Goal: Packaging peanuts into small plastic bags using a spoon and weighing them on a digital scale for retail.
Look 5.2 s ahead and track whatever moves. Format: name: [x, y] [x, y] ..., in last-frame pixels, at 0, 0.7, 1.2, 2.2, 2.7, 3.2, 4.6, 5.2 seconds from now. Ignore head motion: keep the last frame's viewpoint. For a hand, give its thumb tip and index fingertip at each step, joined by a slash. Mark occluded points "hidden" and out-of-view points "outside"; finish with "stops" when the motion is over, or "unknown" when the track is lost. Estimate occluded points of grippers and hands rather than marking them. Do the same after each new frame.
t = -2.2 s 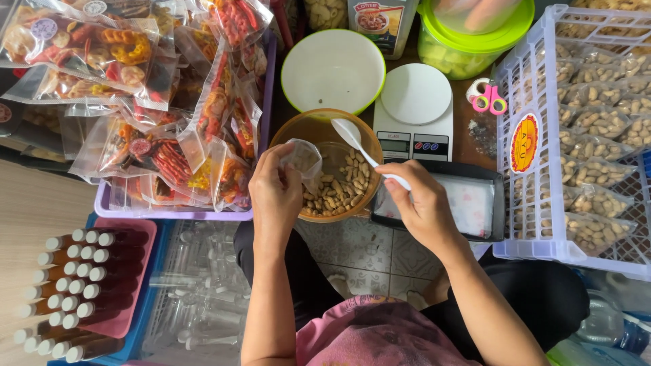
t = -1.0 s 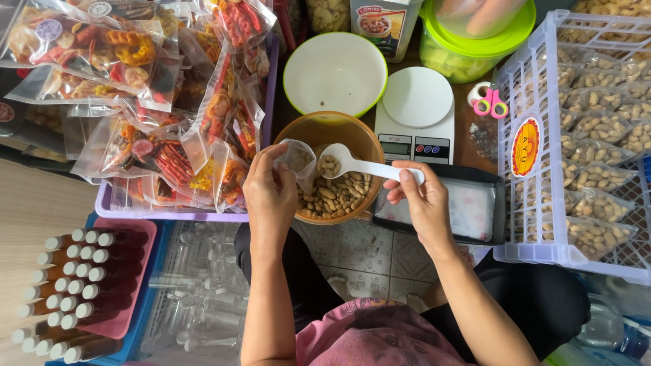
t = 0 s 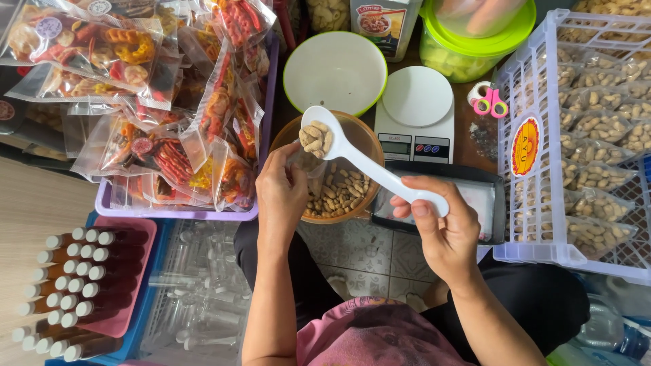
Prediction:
white plastic spoon: [364, 164] [370, 152] [355, 163] [340, 162] [376, 149] [363, 163] [359, 169] [359, 176]
small clear plastic peanut bag: [308, 169] [301, 162] [291, 164] [288, 166] [308, 166] [309, 168] [302, 167] [299, 166]
left hand: [290, 168]/[297, 147] [282, 167]/[289, 144] [270, 169]/[276, 146] [267, 172]/[274, 147] [288, 169]/[297, 147] [289, 168]/[297, 145] [280, 172]/[287, 147] [279, 171]/[287, 147]
right hand: [417, 203]/[405, 182] [409, 185]/[396, 170] [363, 182]/[361, 171] [363, 178]/[362, 164] [421, 187]/[411, 165] [411, 209]/[400, 182] [371, 194]/[361, 187] [373, 191]/[365, 183]

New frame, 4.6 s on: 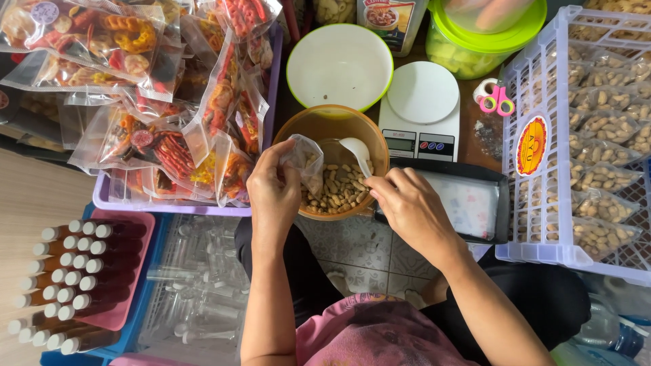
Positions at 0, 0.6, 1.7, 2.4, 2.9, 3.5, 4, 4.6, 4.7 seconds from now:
white plastic spoon: [364, 166] [365, 174] [359, 166] [395, 152] [371, 170] [380, 160] [362, 174] [344, 165] [348, 164]
right hand: [376, 191]/[366, 184] [378, 189]/[370, 181] [391, 177]/[383, 165] [468, 195]/[449, 169] [426, 216]/[408, 193] [418, 192]/[405, 173] [370, 185]/[370, 172] [360, 181]/[357, 166] [369, 181]/[365, 166]

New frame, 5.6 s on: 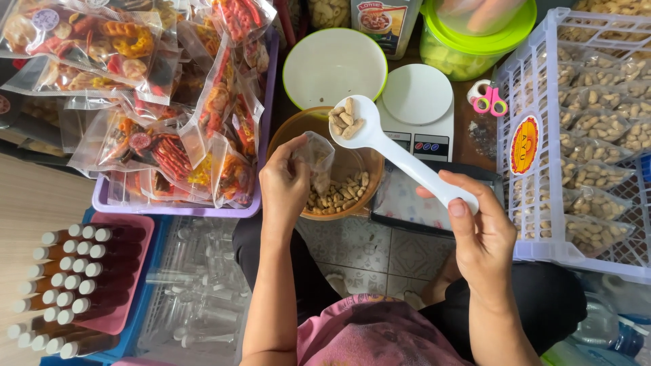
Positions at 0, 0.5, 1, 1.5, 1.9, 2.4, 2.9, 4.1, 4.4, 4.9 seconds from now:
white plastic spoon: [395, 154] [377, 167] [373, 162] [367, 166] [364, 165] [334, 166] [336, 160] [359, 163] [362, 152] [359, 181]
small clear plastic peanut bag: [316, 161] [318, 163] [317, 160] [306, 161] [297, 160] [291, 161] [290, 162] [312, 167] [308, 164] [294, 159]
left hand: [296, 161]/[304, 136] [299, 161]/[306, 137] [299, 161]/[306, 138] [285, 165]/[291, 140] [276, 169]/[281, 140] [271, 168]/[276, 136] [271, 167]/[275, 138] [291, 162]/[296, 138] [286, 164]/[293, 139] [272, 162]/[276, 131]
right hand: [451, 203]/[439, 177] [431, 215]/[417, 189] [429, 217]/[413, 194] [391, 189]/[380, 177] [379, 184]/[373, 172] [348, 181]/[345, 167] [358, 174]/[352, 160] [415, 209]/[402, 185] [419, 198]/[408, 173] [386, 193]/[379, 183]

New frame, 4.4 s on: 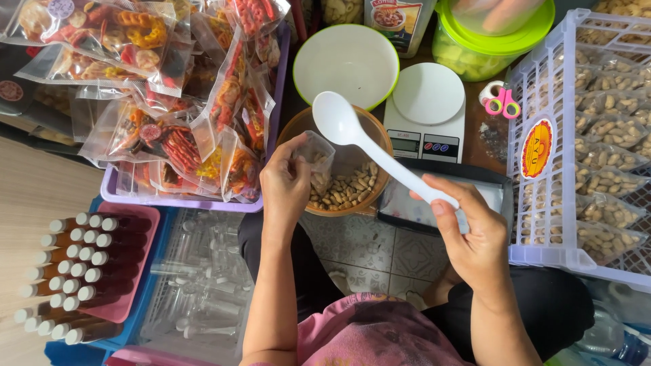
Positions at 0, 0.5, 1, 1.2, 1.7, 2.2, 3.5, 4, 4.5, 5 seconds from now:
white plastic spoon: [374, 150] [368, 180] [340, 172] [352, 164] [365, 178] [359, 171] [363, 148] [374, 176] [372, 152] [368, 151]
small clear plastic peanut bag: [317, 161] [304, 155] [300, 154] [299, 156] [304, 157] [304, 156] [314, 163] [309, 163] stops
left hand: [296, 160]/[303, 135] [282, 157]/[288, 127] [277, 158]/[283, 126] [276, 160]/[281, 128] [283, 162]/[289, 131] [284, 161]/[290, 130] [297, 164]/[302, 136] [291, 165]/[297, 137] stops
right hand: [431, 199]/[420, 173] [396, 193]/[389, 182] [362, 184]/[353, 175] [380, 176]/[372, 166] [388, 181]/[379, 169] [384, 175]/[379, 169] [378, 174]/[376, 167] [381, 161]/[391, 160] [386, 147]/[396, 141] [392, 159]/[396, 148]

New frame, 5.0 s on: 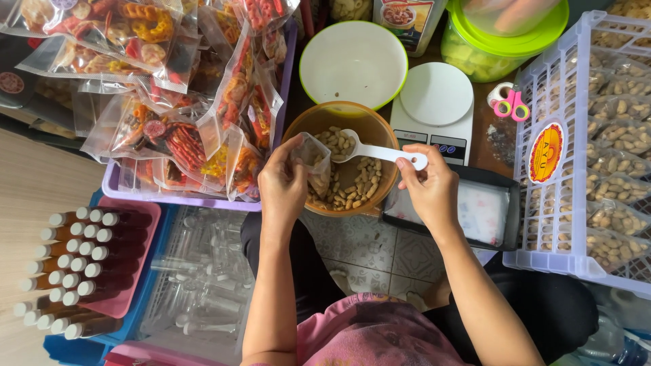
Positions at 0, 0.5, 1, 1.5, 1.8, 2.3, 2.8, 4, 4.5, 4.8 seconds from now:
white plastic spoon: [375, 151] [400, 154] [394, 154] [364, 165] [401, 150] [382, 184] [368, 160] [391, 148] [360, 164] [393, 149]
left hand: [295, 165]/[300, 136] [296, 165]/[302, 140] [307, 161]/[309, 134] [308, 157]/[310, 129] [304, 162]/[305, 136] stops
right hand: [400, 160]/[404, 149] [441, 172]/[447, 159] [438, 182]/[449, 164] [404, 207]/[403, 195] [439, 183]/[448, 167] [397, 179]/[407, 172] [384, 166]/[395, 156] [436, 176]/[447, 161] [407, 199]/[402, 191] [434, 185]/[441, 170]

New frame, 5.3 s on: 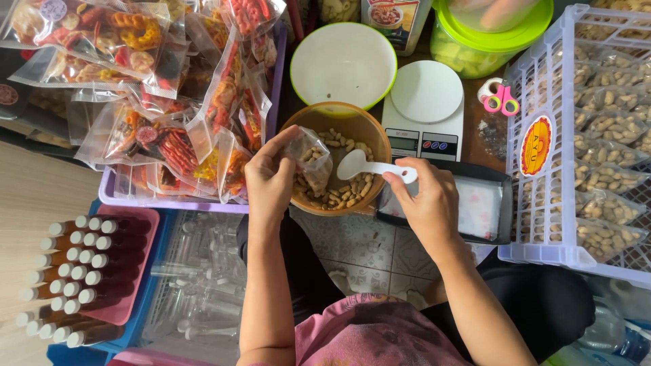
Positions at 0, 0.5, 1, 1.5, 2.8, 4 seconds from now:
white plastic spoon: [374, 168] [362, 148] [384, 143] [392, 139] [356, 172] [356, 172]
small clear plastic peanut bag: [312, 160] [305, 164] [321, 165] [322, 165] [391, 153] [465, 202]
left hand: [287, 161]/[295, 127] [282, 167]/[286, 131] [303, 163]/[305, 133] [298, 160]/[310, 132] [377, 129]/[421, 114] [480, 232]/[462, 191]
right hand: [386, 174]/[399, 162] [382, 161]/[394, 150] [425, 177]/[443, 159] [435, 172]/[443, 158] [374, 175]/[388, 126] [508, 163]/[517, 162]

